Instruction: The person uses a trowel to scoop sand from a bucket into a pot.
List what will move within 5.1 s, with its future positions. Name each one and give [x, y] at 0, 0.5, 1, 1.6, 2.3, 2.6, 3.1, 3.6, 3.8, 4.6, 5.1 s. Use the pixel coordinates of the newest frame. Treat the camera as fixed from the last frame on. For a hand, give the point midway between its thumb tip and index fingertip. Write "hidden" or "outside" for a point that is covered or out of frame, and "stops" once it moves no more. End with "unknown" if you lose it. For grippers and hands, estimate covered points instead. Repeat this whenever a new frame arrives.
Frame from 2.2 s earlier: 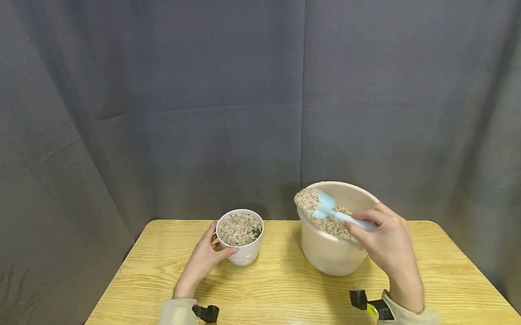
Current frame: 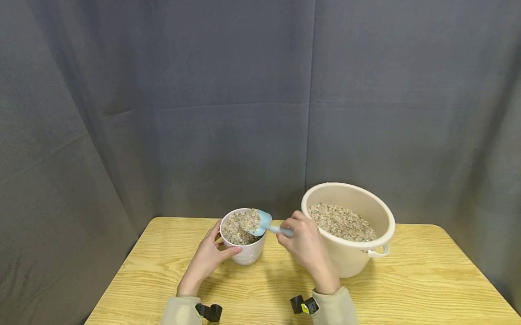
light blue plastic trowel: [265, 226] [263, 232] [261, 232] [258, 231] [259, 229] [258, 228] [257, 227] [259, 226] [260, 226] [272, 214] [303, 209]
left hand: [235, 228] [235, 228] [236, 227] [235, 228] [237, 227] [236, 227] [237, 227] [237, 227] [237, 227] [233, 226] [232, 215]
right hand: [280, 228] [277, 232] [271, 233] [271, 229] [273, 227] [273, 227] [272, 226] [273, 225] [275, 224] [287, 217] [315, 214]

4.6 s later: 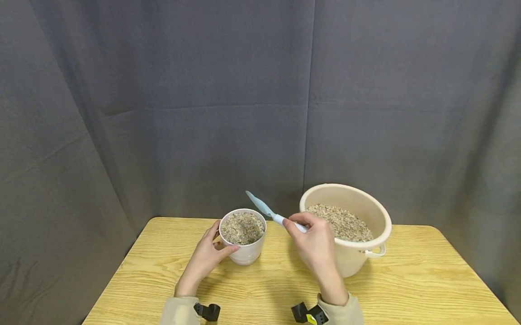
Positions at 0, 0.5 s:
light blue plastic trowel: [271, 214] [301, 209]
left hand: [232, 227] [231, 216]
right hand: [286, 217] [313, 215]

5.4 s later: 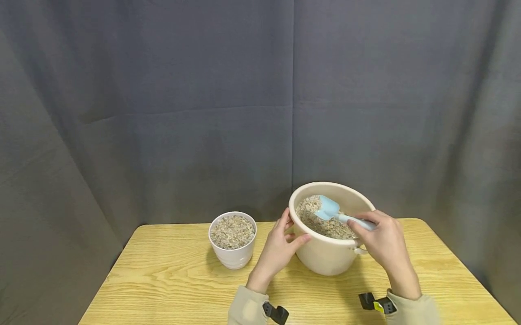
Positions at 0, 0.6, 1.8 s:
light blue plastic trowel: [335, 213] [347, 212] [341, 210]
left hand: [297, 215] [297, 216] [229, 216]
right hand: [346, 216] [359, 219] [352, 216]

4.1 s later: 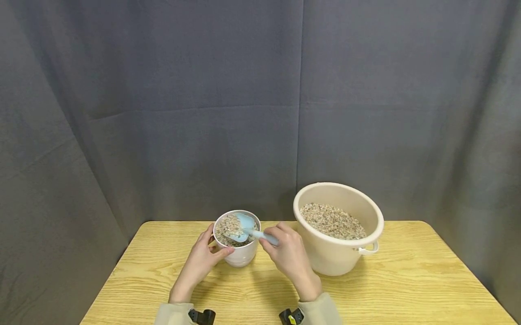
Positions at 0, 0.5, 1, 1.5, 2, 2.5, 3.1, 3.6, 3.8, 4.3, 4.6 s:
light blue plastic trowel: [250, 230] [247, 230] [246, 230] [245, 231] [249, 226] [248, 227] [248, 226] [249, 224] [252, 222] [268, 212] [292, 205]
right hand: [263, 232] [260, 234] [260, 236] [260, 235] [264, 232] [263, 232] [264, 233] [265, 232] [267, 229] [285, 220] [304, 214]

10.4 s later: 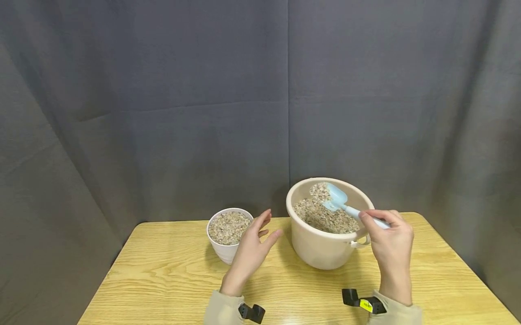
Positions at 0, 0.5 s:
left hand: [276, 216] [247, 217]

